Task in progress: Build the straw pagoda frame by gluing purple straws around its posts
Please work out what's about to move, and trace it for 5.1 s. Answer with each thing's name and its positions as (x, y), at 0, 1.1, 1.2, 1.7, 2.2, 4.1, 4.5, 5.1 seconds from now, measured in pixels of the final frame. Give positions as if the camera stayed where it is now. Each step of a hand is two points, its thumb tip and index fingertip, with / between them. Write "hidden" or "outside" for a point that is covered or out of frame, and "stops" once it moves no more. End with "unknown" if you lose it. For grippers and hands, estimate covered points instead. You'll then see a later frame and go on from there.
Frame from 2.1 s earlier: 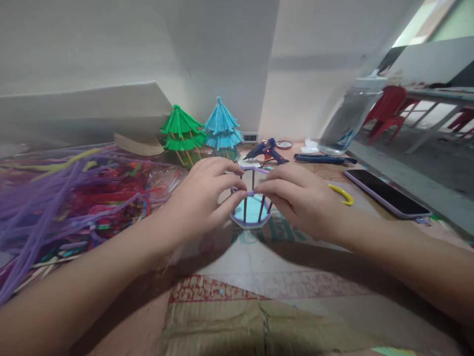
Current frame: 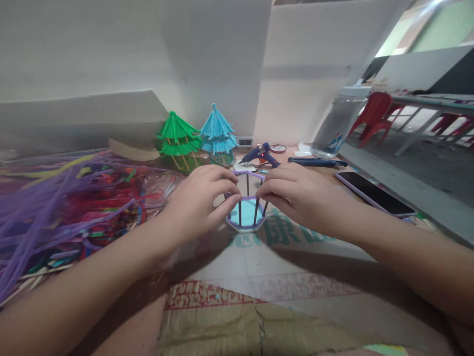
short purple straw piece: (249, 198) (249, 199) (249, 198) (249, 196) hidden (305, 112) (301, 98) (271, 33)
scissors with red and yellow handles: (330, 195) (330, 195) (330, 195) (330, 195) hidden (302, 198) (304, 198) (326, 184)
right hand: (263, 194)/(260, 200) (262, 196)/(260, 202) (262, 196)/(260, 201) (261, 193)/(260, 198) (279, 171)/(278, 176) (312, 204)/(300, 196) (310, 203)/(298, 191) (328, 220)/(307, 187)

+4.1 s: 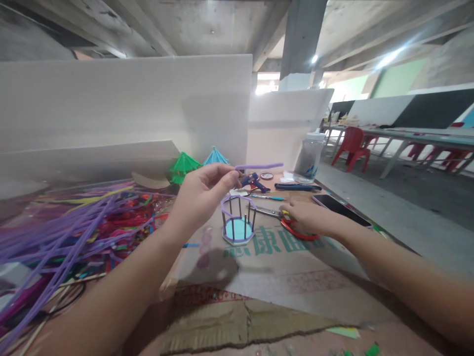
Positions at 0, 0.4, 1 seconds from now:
short purple straw piece: (258, 166) (256, 159) (236, 142)
scissors with red and yellow handles: (285, 217) (287, 217) (284, 203)
left hand: (238, 171)/(238, 178) (239, 173)/(240, 175) (221, 159)/(224, 168)
right hand: (292, 221)/(283, 215) (291, 221)/(282, 211) (283, 225)/(276, 205)

